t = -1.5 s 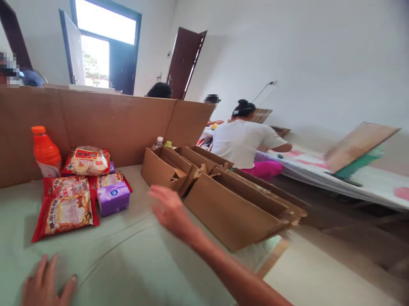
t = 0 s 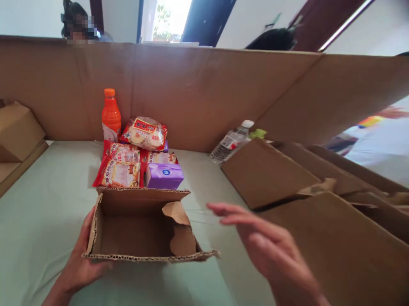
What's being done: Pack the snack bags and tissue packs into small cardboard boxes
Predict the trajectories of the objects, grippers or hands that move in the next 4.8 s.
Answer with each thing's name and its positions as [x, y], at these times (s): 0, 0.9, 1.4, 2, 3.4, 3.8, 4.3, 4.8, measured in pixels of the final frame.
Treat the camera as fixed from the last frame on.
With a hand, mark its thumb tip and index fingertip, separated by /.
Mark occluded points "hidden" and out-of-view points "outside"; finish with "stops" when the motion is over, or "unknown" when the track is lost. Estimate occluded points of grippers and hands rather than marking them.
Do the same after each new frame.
small cardboard box: [144, 228] [148, 230] [145, 228] [137, 230] [151, 233] [141, 230] [149, 229] [94, 242]
purple tissue pack: [164, 176] [154, 219] [138, 229] [144, 233] [144, 233] hidden hidden hidden
left hand: [114, 258]/[94, 206] [115, 262]/[100, 205] [115, 262]/[102, 206] [106, 275]/[93, 230] [106, 244]/[108, 228] [107, 232]/[99, 208] [116, 253]/[118, 223] [60, 298]/[58, 253]
right hand: [229, 228]/[207, 216] [168, 228]/[156, 199] [153, 235]/[140, 220] outside/[149, 248] [164, 227]/[149, 214] [165, 247]/[157, 212] [188, 242]/[178, 219] [140, 232]/[136, 209]

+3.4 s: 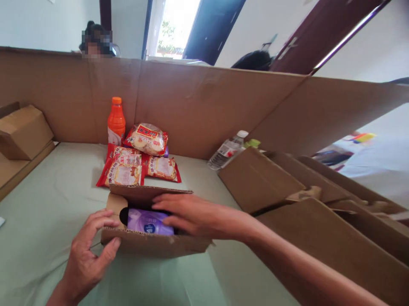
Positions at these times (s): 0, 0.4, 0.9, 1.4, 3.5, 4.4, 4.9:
small cardboard box: [153, 225] [145, 223] [151, 224] [101, 232] hidden outside outside
small cardboard box: [326, 247] [326, 247] [326, 247] hidden [265, 250] [127, 251] [122, 246]
red snack bag: [121, 174] [121, 174] [121, 174] [121, 174] [121, 174] [121, 174] [123, 196]
left hand: [113, 233]/[115, 219] [113, 223]/[108, 201] [121, 242]/[124, 217] [69, 278]/[70, 238] [129, 271]/[129, 226] [76, 296]/[77, 215] [74, 298]/[70, 223]
right hand: [165, 222]/[152, 210] [166, 240]/[159, 209] [186, 238]/[178, 217] [143, 226]/[139, 206] [292, 265]/[275, 263] [150, 178]/[147, 177] [133, 193]/[133, 193]

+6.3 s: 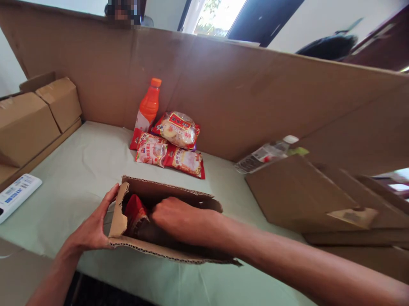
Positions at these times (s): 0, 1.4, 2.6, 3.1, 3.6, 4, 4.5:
small cardboard box: [167, 221] [175, 226] [84, 125] [86, 113] stops
small cardboard box: [300, 200] [300, 200] [300, 200] [300, 200] [300, 200] [321, 182] [196, 206]
left hand: [125, 246]/[118, 184] [122, 219]/[134, 198] [83, 128]/[70, 120] [85, 129]/[63, 117] [136, 189]/[131, 172] [154, 203]/[149, 188] [175, 237]/[157, 180]
right hand: [161, 219]/[161, 228] [193, 259]/[187, 211] [122, 188]/[117, 184] [121, 186]/[115, 185] [178, 181]/[178, 174] [349, 180]/[350, 173] [275, 249]/[269, 253]

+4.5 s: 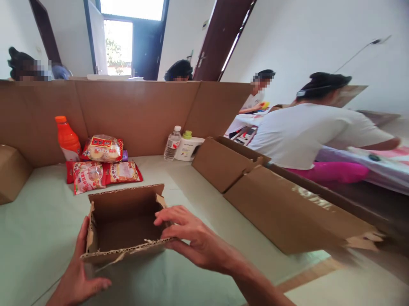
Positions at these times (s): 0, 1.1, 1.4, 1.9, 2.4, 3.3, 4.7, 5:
small cardboard box: [127, 225] [105, 225] [97, 222] [103, 238] [111, 235] [109, 225] [108, 226] [104, 225]
clear and red rice cracker bag: [102, 149] [105, 154] [106, 133] [88, 198] [87, 213] [90, 224] hidden hidden
left hand: [106, 275]/[85, 219] [71, 254]/[59, 217] [45, 225]/[42, 203] [53, 224]/[52, 199] [53, 227]/[54, 199] [57, 248]/[48, 222] [75, 229]/[78, 206] [80, 233]/[85, 223]
right hand: [168, 238]/[166, 244] [116, 144]/[116, 146] [136, 134]/[139, 129] [129, 189]/[133, 181] [123, 197]/[130, 195] [124, 223]/[120, 227] [130, 213]/[120, 202] [127, 236]/[121, 215]

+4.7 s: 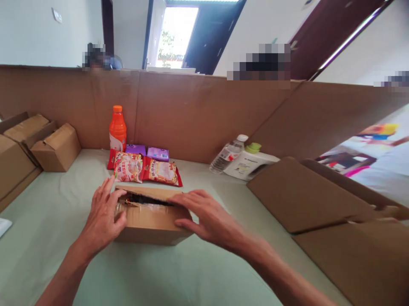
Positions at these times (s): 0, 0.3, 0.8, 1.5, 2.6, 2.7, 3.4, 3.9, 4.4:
small cardboard box: [152, 217] [148, 214] [143, 220] [32, 193] [35, 177] stops
small cardboard box: [358, 259] [358, 259] [358, 259] [358, 259] [358, 259] [358, 259] outside [166, 230] [165, 232]
left hand: [119, 208]/[125, 189] [124, 214]/[130, 206] [123, 251]/[124, 225] [29, 206]/[20, 200] unknown
right hand: [175, 212]/[165, 197] [170, 233]/[163, 210] [172, 230]/[161, 207] [59, 187]/[64, 172] [62, 272]/[62, 262] unknown

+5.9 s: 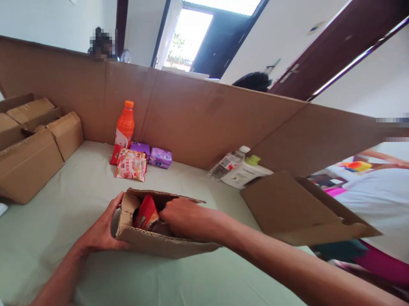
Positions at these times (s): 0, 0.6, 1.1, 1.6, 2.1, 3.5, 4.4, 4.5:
small cardboard box: [163, 228] [165, 222] [174, 224] [169, 220] [118, 211] hidden [73, 125] [73, 125]
small cardboard box: [300, 208] [300, 208] [300, 208] [300, 208] [300, 208] [300, 208] [148, 225] [148, 223]
red snack bag: [148, 216] [157, 218] hidden hidden hidden hidden hidden hidden
left hand: [132, 247]/[121, 191] [131, 246]/[124, 193] [130, 216]/[131, 196] [135, 229]/[137, 208] [98, 246]/[97, 217] unknown
right hand: [171, 221]/[170, 228] [211, 224]/[195, 211] [196, 237]/[201, 206] [190, 238]/[182, 212] [150, 208]/[141, 194] [254, 173]/[248, 170] [189, 252]/[196, 270] [184, 250]/[191, 264]

